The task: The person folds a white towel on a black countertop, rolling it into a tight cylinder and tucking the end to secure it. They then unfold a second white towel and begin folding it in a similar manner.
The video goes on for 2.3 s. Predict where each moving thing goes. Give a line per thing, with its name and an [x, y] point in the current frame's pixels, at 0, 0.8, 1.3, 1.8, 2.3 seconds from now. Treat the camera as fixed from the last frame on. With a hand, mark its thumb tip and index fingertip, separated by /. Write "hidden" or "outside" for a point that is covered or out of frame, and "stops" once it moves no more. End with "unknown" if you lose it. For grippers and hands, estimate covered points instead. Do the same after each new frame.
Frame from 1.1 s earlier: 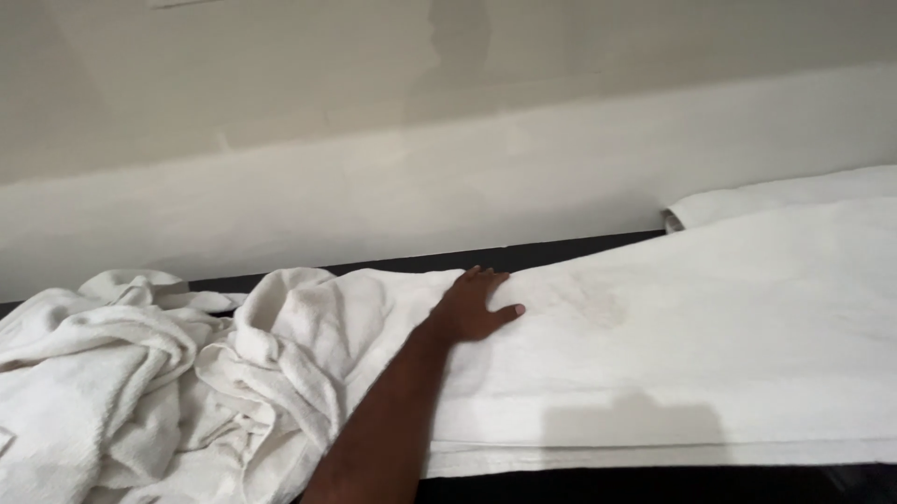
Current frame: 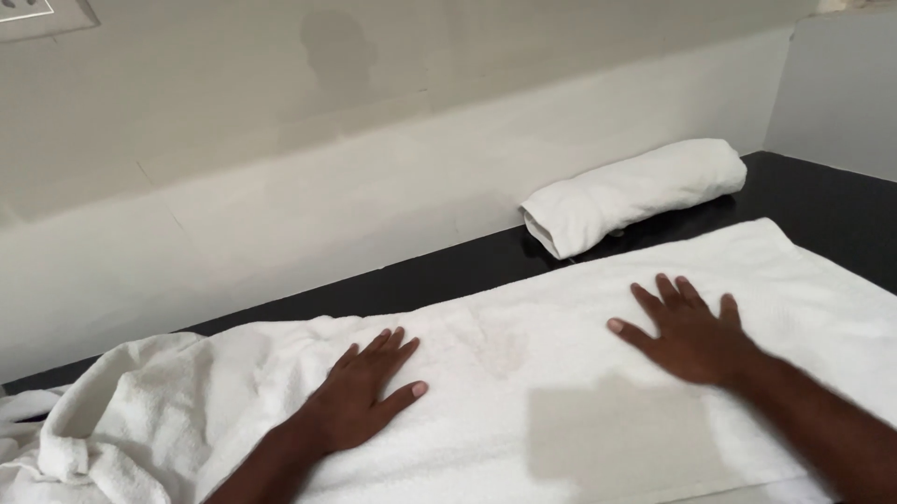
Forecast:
long folded white towel: [533, 399] [538, 369] [542, 347] [527, 347] [485, 325]
left hand: [421, 387]/[410, 343] [432, 389]/[399, 337] [403, 404]/[389, 351] [308, 424]/[288, 342] [224, 338]/[213, 298]
right hand: [616, 327]/[639, 289] [535, 315]/[575, 278] [626, 274]/[641, 245] [589, 267]/[595, 248] [483, 318]/[482, 281]

